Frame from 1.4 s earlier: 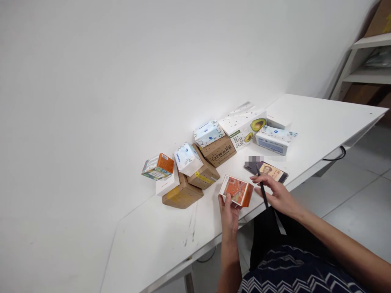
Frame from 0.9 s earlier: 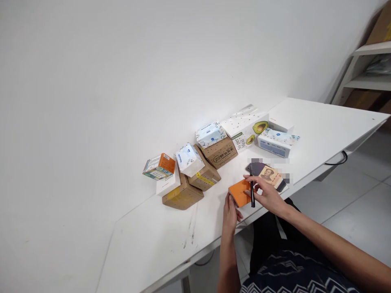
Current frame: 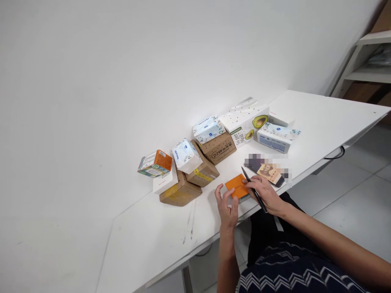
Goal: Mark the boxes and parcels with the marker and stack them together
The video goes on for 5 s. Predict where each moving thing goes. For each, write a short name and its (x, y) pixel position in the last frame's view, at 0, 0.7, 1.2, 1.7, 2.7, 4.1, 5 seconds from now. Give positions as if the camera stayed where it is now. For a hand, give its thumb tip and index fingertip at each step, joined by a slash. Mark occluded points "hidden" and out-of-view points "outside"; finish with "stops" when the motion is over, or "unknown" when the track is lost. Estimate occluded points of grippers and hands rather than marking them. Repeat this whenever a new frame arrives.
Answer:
black marker pen: (254, 190) (269, 189) (258, 193) (306, 179) (261, 189) (248, 177) (238, 176)
left hand: (234, 198)/(233, 191) (230, 189)/(225, 184) (223, 187)/(220, 182) (222, 192)/(216, 184) (231, 190)/(226, 182) (252, 197)/(242, 190) (245, 196)/(243, 188)
right hand: (249, 189)/(243, 187) (259, 187)/(255, 184) (252, 193)/(247, 187) (288, 165)/(279, 171) (252, 188)/(249, 176) (242, 175)/(242, 177) (233, 176)/(236, 178)

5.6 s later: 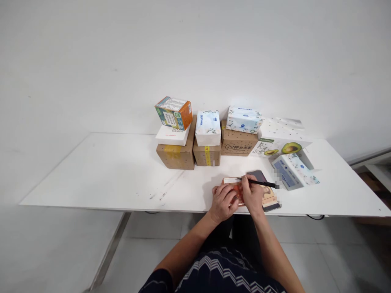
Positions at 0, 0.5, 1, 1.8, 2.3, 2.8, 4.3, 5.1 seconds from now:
small orange printed box: (234, 190) (233, 192) (232, 192) (228, 182) hidden hidden (252, 189) (279, 172)
black marker pen: (259, 182) (250, 199) (238, 176) stops
smartphone with banknote case: (265, 190) (265, 190) (258, 186) (256, 224) (240, 215) (243, 210) (263, 201) (263, 201)
right hand: (245, 176)/(243, 180) (254, 192)/(244, 181) (254, 188)/(263, 178) (262, 210)/(240, 207) (243, 201)/(230, 200) (249, 199)/(231, 194) (254, 203)/(273, 185) (277, 182)/(289, 179)

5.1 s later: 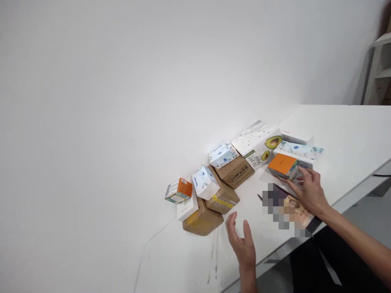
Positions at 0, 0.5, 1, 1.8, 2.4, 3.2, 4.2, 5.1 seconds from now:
black marker pen: (261, 199) (261, 199) (261, 199) (269, 207) (268, 207) (316, 196) (266, 198) (255, 199)
white and blue tissue pack: (205, 182) (203, 180) (219, 194) (249, 221) (248, 223) (254, 221) (259, 221) (258, 221)
left hand: (243, 221)/(235, 213) (217, 182)/(203, 178) unknown
right hand: (288, 179)/(296, 166) (317, 196)/(314, 185) (313, 198)/(308, 188) (275, 224)/(262, 215) (274, 214)/(265, 210) (292, 190)/(299, 194) (246, 203)/(245, 204) (244, 205)/(247, 210)

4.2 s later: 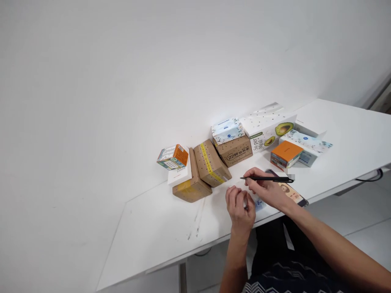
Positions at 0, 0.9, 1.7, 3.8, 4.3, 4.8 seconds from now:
black marker pen: (268, 178) (254, 178) (262, 192) (268, 191) stops
smartphone with banknote case: (287, 190) (287, 190) (287, 190) (261, 222) (262, 220) (270, 214)
right hand: (247, 180)/(246, 181) (243, 181)/(244, 187) (261, 184)/(250, 181) (261, 199)/(242, 212) (261, 199)/(243, 208) (271, 196)/(249, 199)

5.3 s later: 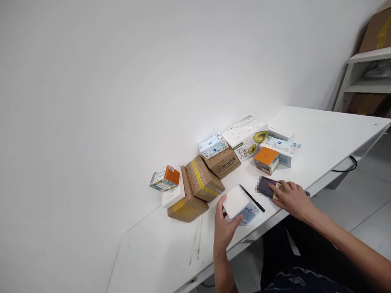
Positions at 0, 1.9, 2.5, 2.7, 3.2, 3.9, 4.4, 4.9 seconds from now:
white and blue tissue pack: (240, 206) (248, 157) stops
small orange printed box: (164, 178) (167, 178) (241, 205) (241, 210) (238, 209) (236, 211) (235, 213) (236, 215)
left hand: (240, 215)/(224, 197) (172, 175)/(155, 175) (249, 221)/(234, 199) (250, 227)/(220, 204) unknown
right hand: (275, 195)/(271, 185) (285, 193)/(280, 181) (264, 208)/(259, 203) (262, 211)/(256, 205) (245, 223)/(241, 201) (246, 209)/(242, 206) (251, 208)/(247, 206) (250, 212)/(244, 207)

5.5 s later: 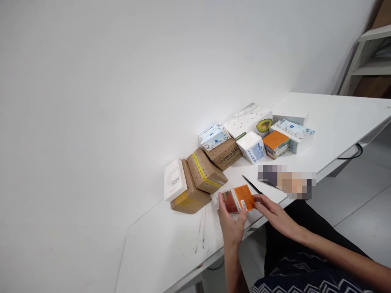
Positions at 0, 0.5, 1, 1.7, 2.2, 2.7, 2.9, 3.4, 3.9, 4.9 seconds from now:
black marker pen: (253, 186) (253, 185) (264, 187) (282, 181) (275, 178) (260, 181) (261, 183) (260, 191) (259, 192) (265, 190)
small orange printed box: (238, 199) (239, 204) (243, 202) (244, 198) (243, 197) (243, 195) (243, 195) (239, 190) stops
right hand: (256, 202)/(250, 199) (260, 195)/(256, 193) (268, 186)/(259, 185) (281, 174)/(283, 181) (261, 177)/(263, 184) (247, 186)/(249, 190) (251, 186)/(252, 192) (249, 194)/(251, 198) (249, 195)/(250, 199) (262, 188)/(253, 185)

